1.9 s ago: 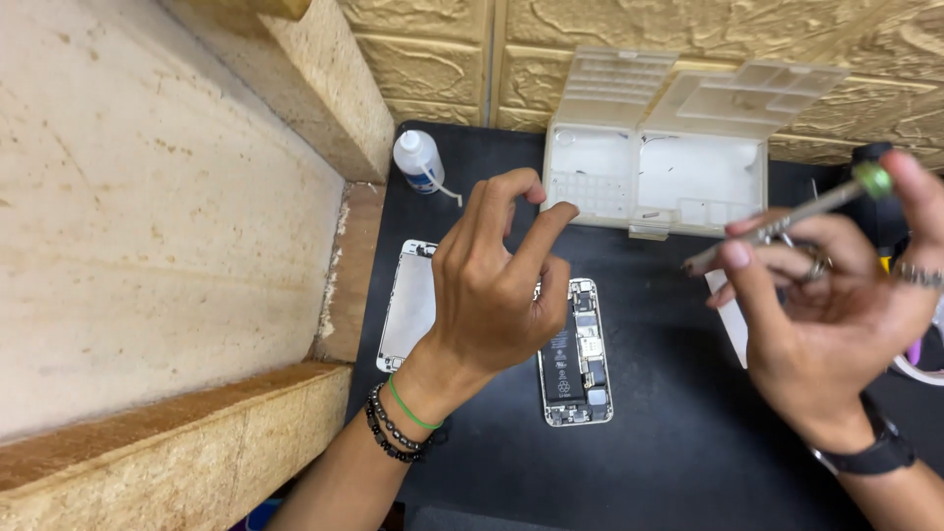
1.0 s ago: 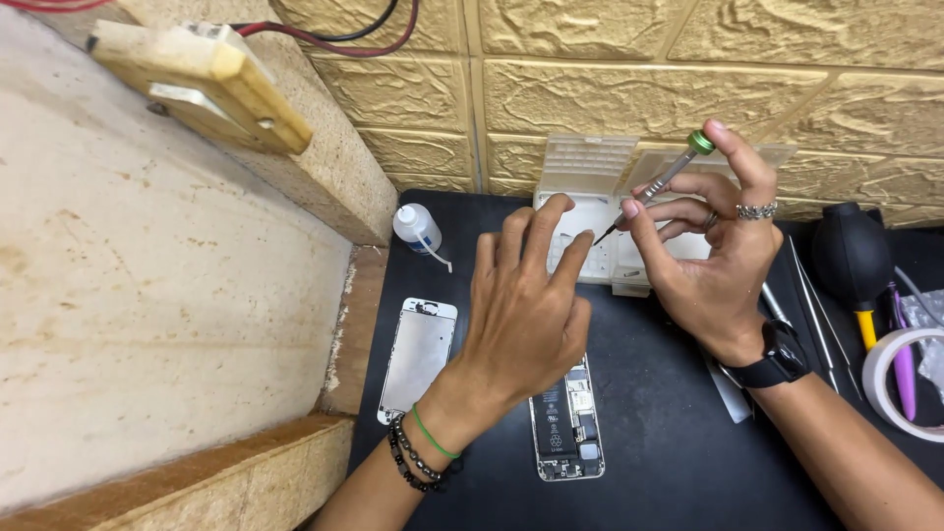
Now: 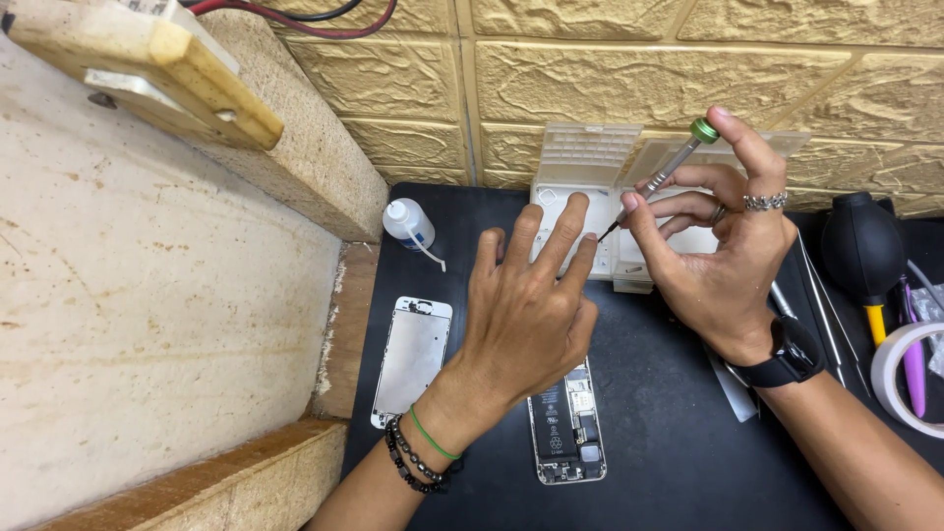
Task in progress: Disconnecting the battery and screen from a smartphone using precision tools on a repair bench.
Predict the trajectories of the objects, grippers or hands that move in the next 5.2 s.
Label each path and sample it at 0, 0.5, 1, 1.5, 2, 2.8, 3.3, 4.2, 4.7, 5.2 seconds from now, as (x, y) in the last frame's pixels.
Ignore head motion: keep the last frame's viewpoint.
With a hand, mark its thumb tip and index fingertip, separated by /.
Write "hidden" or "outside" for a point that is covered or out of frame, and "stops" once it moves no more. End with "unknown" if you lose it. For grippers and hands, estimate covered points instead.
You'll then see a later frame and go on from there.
green-capped precision screwdriver: (655, 183) (655, 184) (654, 183) (672, 176) (677, 254) (679, 402) (633, 457) (621, 420) (622, 423) (614, 416)
left hand: (579, 292)/(590, 236) (577, 291)/(588, 238) (576, 290)/(586, 239) (571, 286)/(582, 237) (542, 332)/(547, 328) (559, 405)/(582, 408) (518, 389)/(541, 397) (509, 386)/(529, 388) (523, 397)/(528, 386) (526, 398)/(527, 384)
right hand: (624, 195)/(713, 118) (625, 196)/(713, 119) (624, 193)/(713, 117) (641, 182)/(746, 105) (643, 266)/(751, 191) (687, 415)/(658, 353) (626, 459)/(576, 421) (645, 410)/(583, 422) (648, 403)/(576, 420) (633, 396)/(574, 421)

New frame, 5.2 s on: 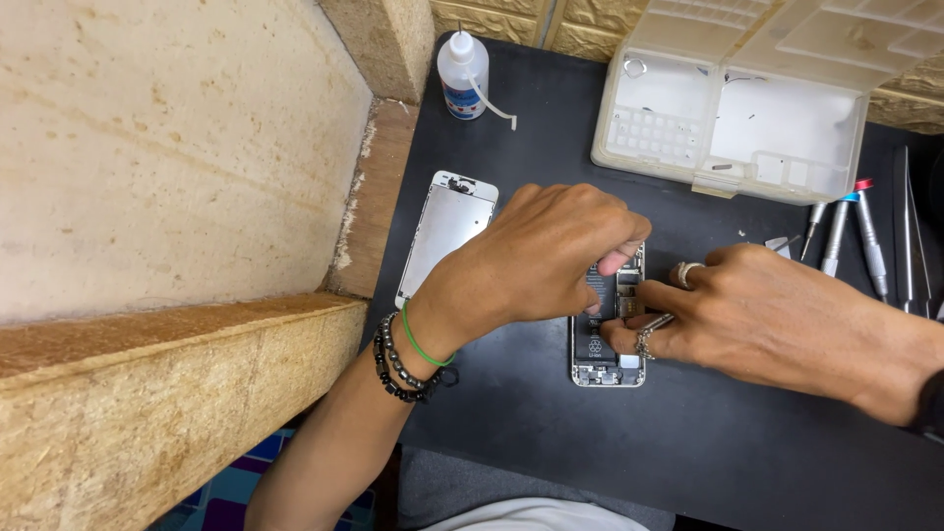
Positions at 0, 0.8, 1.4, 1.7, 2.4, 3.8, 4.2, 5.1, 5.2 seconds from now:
green-capped precision screwdriver: (662, 320) (705, 349) (745, 375) (753, 392) (762, 379) (755, 375) stops
opened smartphone body with black battery: (608, 314) (608, 313) (618, 314) stops
left hand: (576, 289)/(589, 269) (578, 293)/(592, 264) (609, 322)/(621, 355) (611, 316)/(606, 357) (605, 320)/(638, 346) (571, 299)/(659, 347) (563, 301)/(656, 341) (586, 314)/(646, 336) (589, 311)/(645, 322)
right hand: (685, 302)/(618, 321) (678, 321)/(619, 319) (692, 355)/(711, 334) (694, 355)/(717, 353) (701, 348)/(740, 334) (696, 348)/(739, 327) stops

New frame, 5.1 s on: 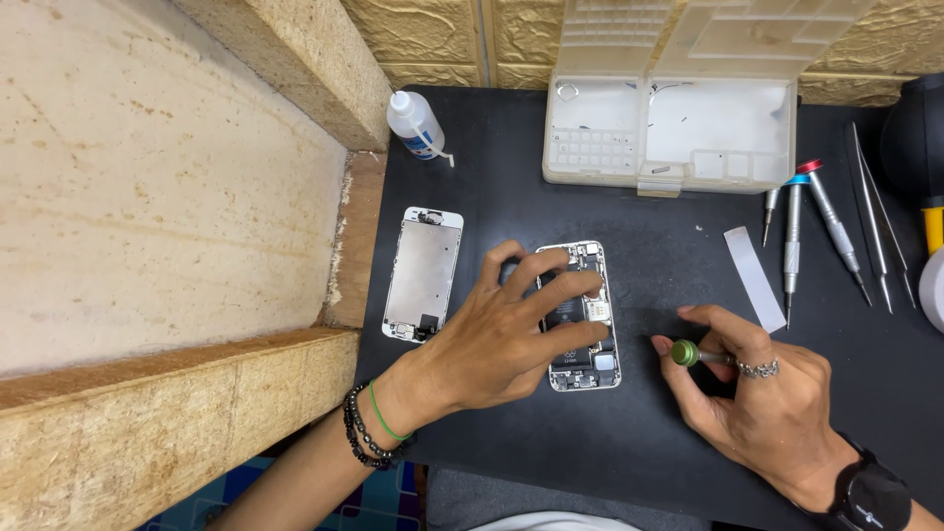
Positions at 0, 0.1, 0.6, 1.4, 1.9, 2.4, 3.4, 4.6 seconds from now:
green-capped precision screwdriver: (717, 357) (717, 357) (701, 306) (616, 285) (616, 282) (633, 369) (837, 269) (842, 288)
opened smartphone body with black battery: (578, 316) (578, 316) (569, 319) (569, 317) (567, 316) (569, 318) (588, 326) (633, 299)
left hand: (542, 318)/(595, 332) (545, 315)/(590, 320) (520, 285)/(545, 254) (528, 287)/(533, 244) (528, 290)/(533, 242) (547, 320)/(556, 232) (596, 362)/(543, 288) (617, 331)/(587, 252)
right hand: (661, 337)/(693, 313) (662, 336)/(695, 314) (647, 317)/(637, 267) (581, 296)/(561, 262) (573, 310)/(564, 259) (534, 427)/(632, 328) (834, 282)/(839, 247) (668, 330)/(687, 288)

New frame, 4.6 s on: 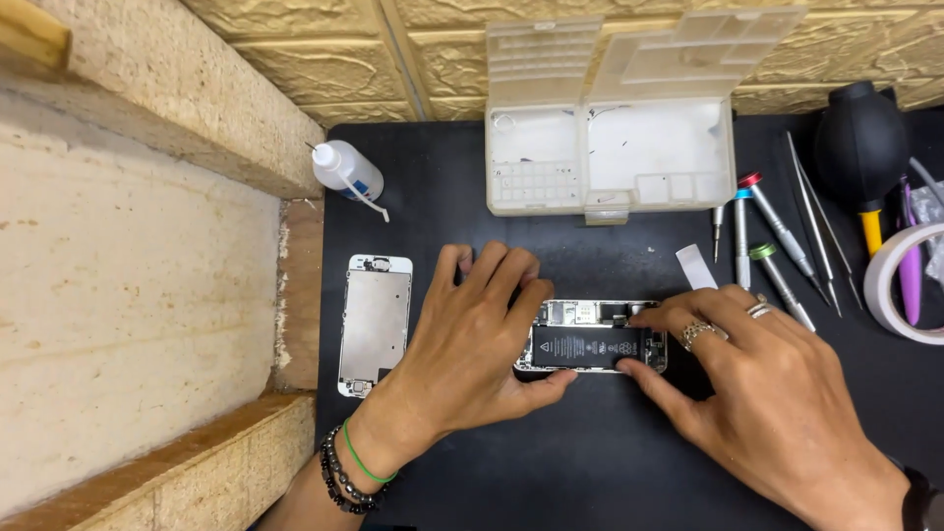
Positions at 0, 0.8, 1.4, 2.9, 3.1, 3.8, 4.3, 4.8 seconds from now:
left hand: (577, 371)/(538, 294) (578, 366)/(544, 294) (579, 365)/(539, 297) (595, 358)/(554, 297) (596, 362)/(553, 297) (578, 364)/(537, 300) (556, 374)/(544, 299) (548, 368)/(532, 302)
right hand: (628, 364)/(643, 319) (634, 359)/(646, 319) (648, 334)/(650, 311) (648, 326)/(642, 322) (634, 326)/(642, 320) (638, 316)/(645, 310) (649, 330)/(649, 311) (560, 331)/(560, 304)

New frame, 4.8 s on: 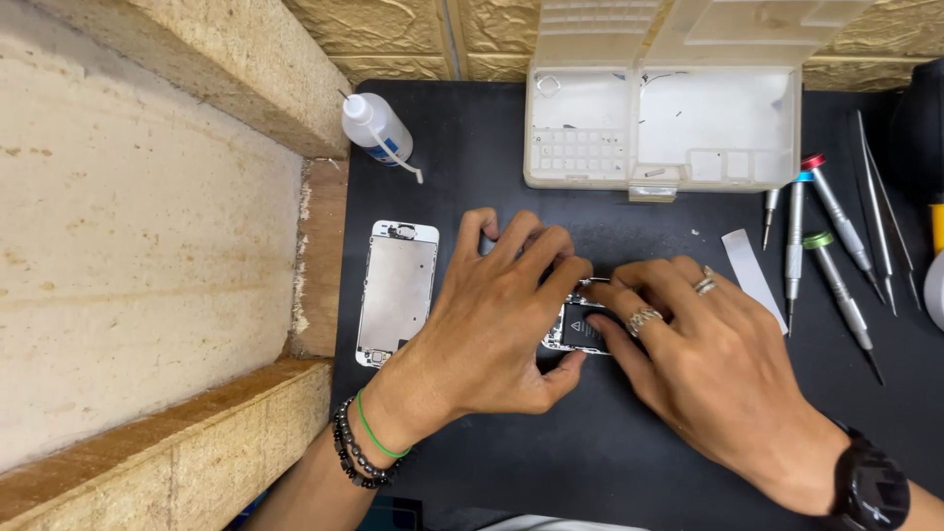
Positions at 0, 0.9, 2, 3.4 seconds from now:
left hand: (581, 353)/(571, 282) (563, 347)/(553, 294) (558, 344)/(554, 280) (558, 343)/(555, 280)
right hand: (596, 314)/(598, 286) (594, 293)/(594, 282) stops

